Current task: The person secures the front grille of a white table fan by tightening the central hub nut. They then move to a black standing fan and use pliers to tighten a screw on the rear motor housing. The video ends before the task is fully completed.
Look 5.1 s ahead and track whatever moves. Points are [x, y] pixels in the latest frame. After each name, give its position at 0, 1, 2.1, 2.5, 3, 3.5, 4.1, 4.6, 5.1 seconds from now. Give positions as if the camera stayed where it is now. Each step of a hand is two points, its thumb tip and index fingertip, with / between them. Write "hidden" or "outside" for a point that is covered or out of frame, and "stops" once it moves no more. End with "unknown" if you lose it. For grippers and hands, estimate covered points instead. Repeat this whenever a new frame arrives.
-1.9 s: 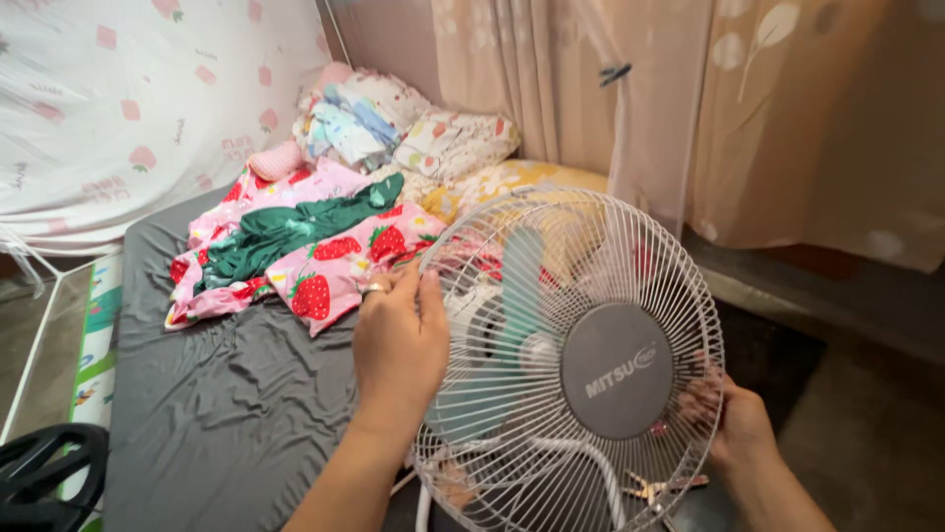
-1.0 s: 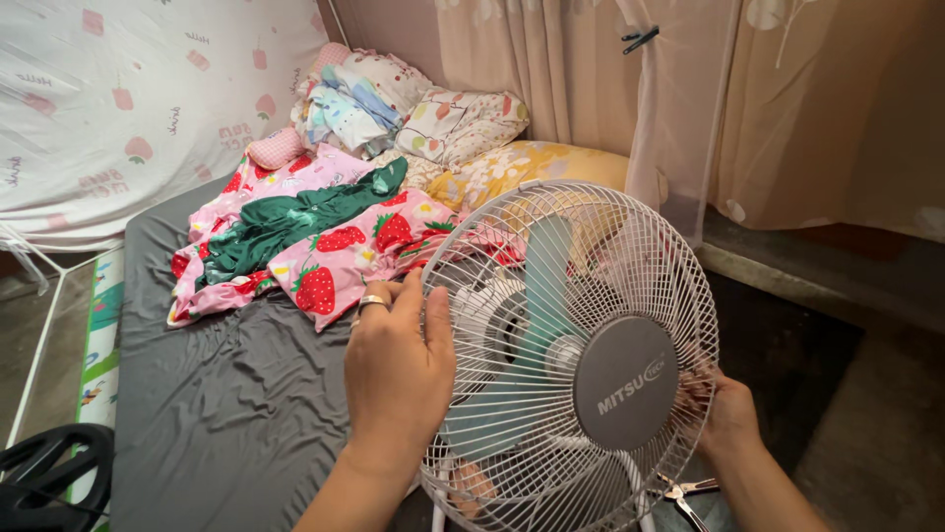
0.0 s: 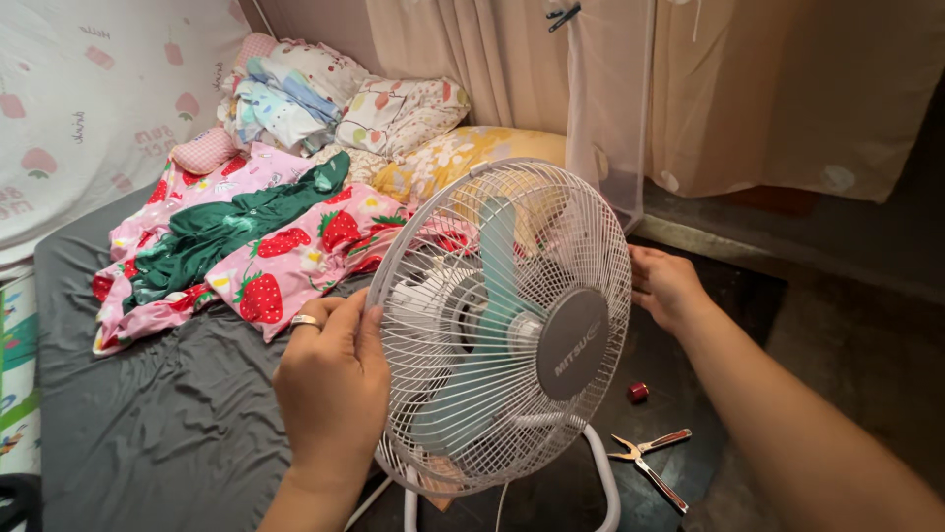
left hand: [374, 308]/[367, 293] [341, 306]/[360, 292] [346, 308]/[358, 300] [344, 311]/[359, 302] [349, 311]/[359, 303] [349, 307]/[360, 305] [396, 318]/[366, 283] [442, 355]/[380, 277] [441, 362]/[372, 278]
right hand: [639, 249]/[619, 250] [657, 248]/[633, 250] [635, 256]/[626, 259] [624, 260]/[618, 257] [616, 260]/[606, 258] [644, 275]/[630, 261] [557, 450]/[548, 439] [569, 433]/[562, 420] [552, 436]/[537, 432]

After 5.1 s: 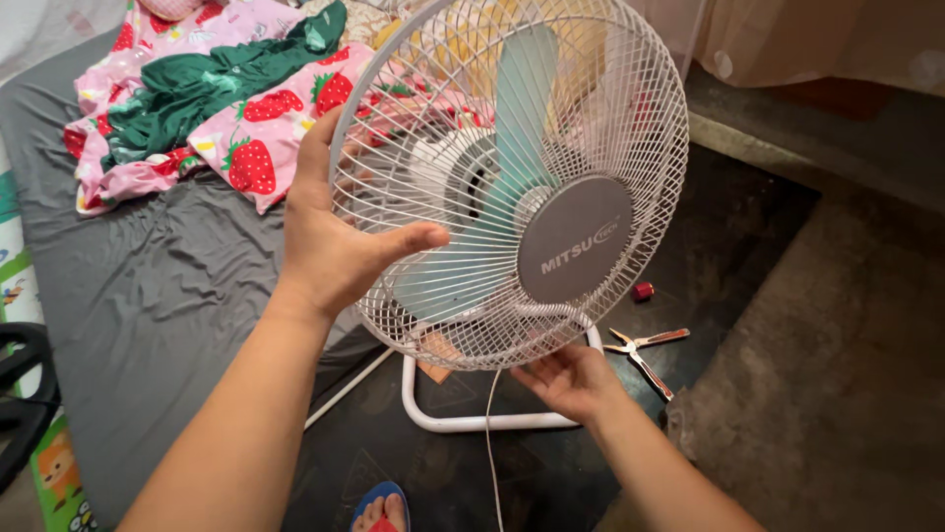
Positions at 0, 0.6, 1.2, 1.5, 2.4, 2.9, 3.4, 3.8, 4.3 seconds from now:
white table fan with teal blades: [511, 204] [509, 203] [500, 195] [492, 202] [513, 212] [541, 210] [539, 208] [526, 201] [505, 247]
left hand: [446, 236]/[358, 110] [427, 226]/[358, 100] [431, 227]/[339, 97] [371, 239]/[289, 152] [411, 348]/[429, 349] [386, 333]/[401, 335] [390, 344]/[437, 342] [378, 328]/[437, 316] [358, 330]/[430, 328]
right hand: [557, 337]/[542, 331] [547, 353]/[539, 336] [568, 371]/[573, 363] [571, 319]/[550, 281] [432, 198]/[421, 133] [404, 200]/[432, 124] [374, 194]/[406, 118] [361, 189]/[389, 115] [316, 183]/[347, 131]

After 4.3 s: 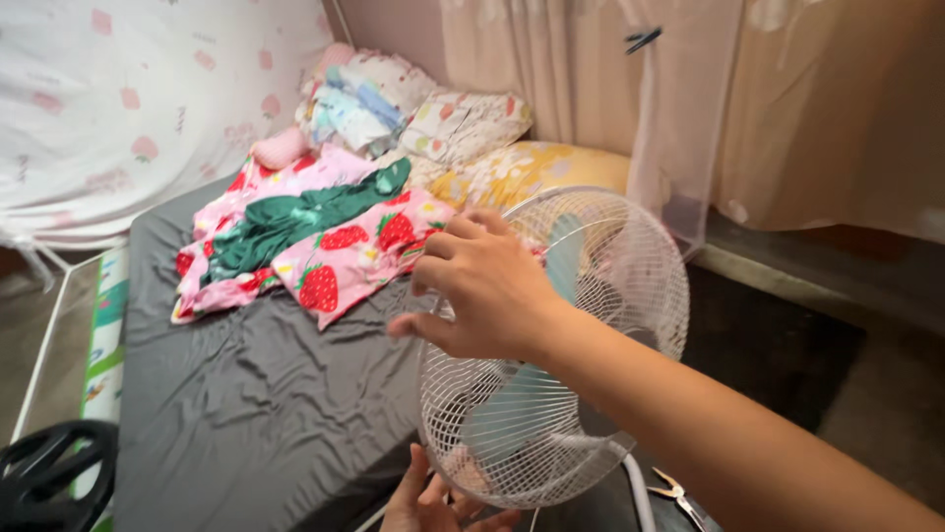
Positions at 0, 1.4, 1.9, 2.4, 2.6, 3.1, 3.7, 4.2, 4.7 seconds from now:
white table fan with teal blades: [549, 377] [546, 338] [510, 326] [483, 344] [474, 362] [386, 387] [495, 416] [499, 444] [479, 502]
red-handled multitool pliers: [679, 498] [679, 498] [679, 498] [679, 498] [679, 498] [679, 498] [679, 498] [694, 499] outside
left hand: [411, 447]/[477, 450] [451, 256]/[473, 270] [495, 228]/[504, 249] [464, 233]/[476, 244] [425, 251]/[439, 257] [279, 345]/[297, 357] [404, 375]/[422, 366] [505, 471]/[495, 429] outside/[525, 510]
right hand: [405, 328]/[431, 290] [723, 326]/[744, 305] outside/[747, 525] outside outside outside outside outside outside

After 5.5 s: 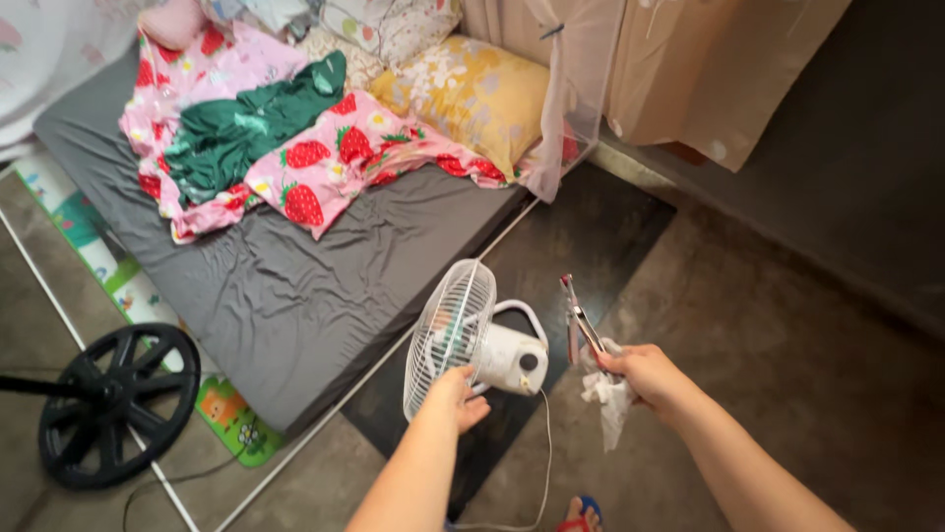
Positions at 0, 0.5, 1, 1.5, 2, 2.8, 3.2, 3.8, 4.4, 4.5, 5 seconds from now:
red-handled multitool pliers: [580, 319] [480, 395] [346, 501] outside outside outside outside hidden outside outside outside
crumpled white wipe: [607, 393] [527, 454] [493, 496] outside stops
black standing fan with pink blades: [111, 396] [111, 396] [111, 396] [111, 396] [111, 396] [111, 396] [111, 396] [111, 396] [111, 396] [111, 396] outside
left hand: [472, 369]/[473, 372] [481, 412]/[444, 385] [376, 464]/[379, 476] outside outside outside outside outside outside outside outside
right hand: [602, 357]/[596, 367] [494, 437]/[485, 434] [429, 530]/outside outside outside outside outside unknown

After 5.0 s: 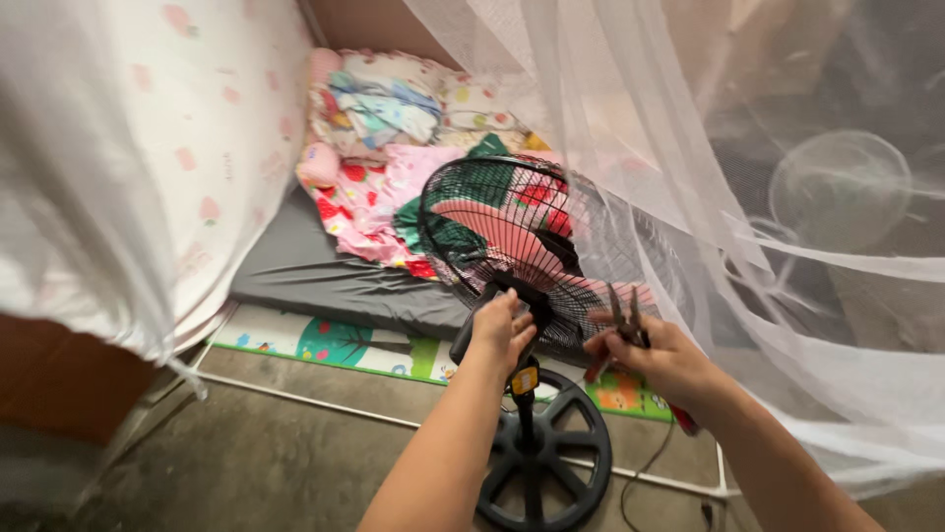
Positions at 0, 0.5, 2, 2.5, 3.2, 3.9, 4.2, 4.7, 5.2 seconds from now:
red-handled multitool pliers: [631, 337] [672, 380] outside outside outside outside [331, 432] [433, 474] [462, 467]
black standing fan with pink blades: [532, 269] [581, 266] [518, 367] [480, 360] [471, 364] [348, 336] [351, 328] stops
left hand: [508, 294]/[512, 295] [545, 274]/[561, 275] [504, 288]/[503, 299] [513, 294]/[501, 312] [489, 287]/[480, 305] [284, 258]/[309, 243] [291, 407]/[328, 391] [403, 453]/[421, 458] [461, 454]/[491, 453]
right hand: [607, 341]/[592, 320] [647, 363]/[663, 338] outside outside outside [428, 522]/[393, 521] [338, 409]/[342, 400] outside/[439, 485] outside/[458, 479]

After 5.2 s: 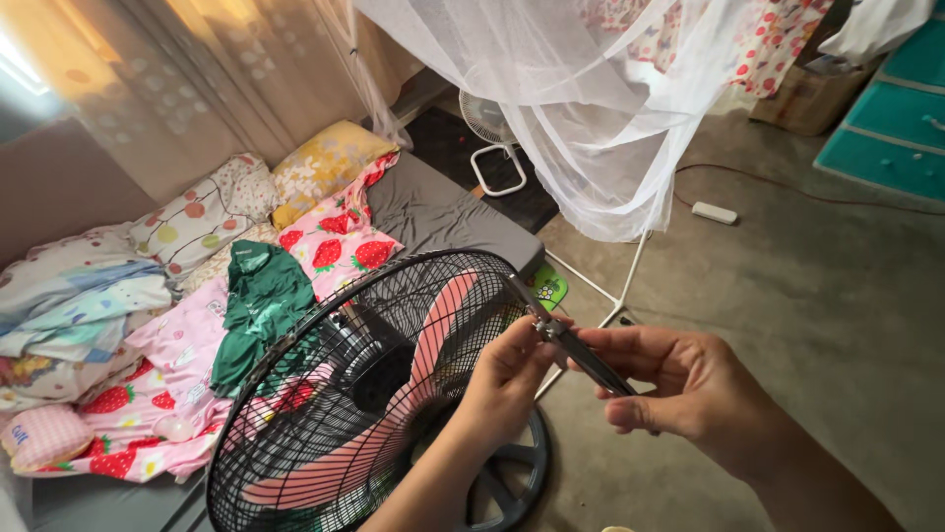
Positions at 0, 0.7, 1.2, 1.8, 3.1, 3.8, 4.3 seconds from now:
red-handled multitool pliers: [569, 343] [573, 339] [576, 351] [569, 348] [585, 325] [711, 405] [680, 438]
left hand: [553, 350]/[565, 329] [549, 379]/[583, 318] [572, 408]/[575, 308] [567, 392]/[554, 301] [609, 328]/[584, 316] [683, 411]/[641, 391] [635, 414]/[640, 387]
right hand: [605, 415]/[578, 344] [618, 357]/[604, 332] [641, 349]/[636, 334] [602, 418]/[595, 389] [669, 370]/[679, 335] [721, 339]/[710, 339] [658, 383]/[660, 332]

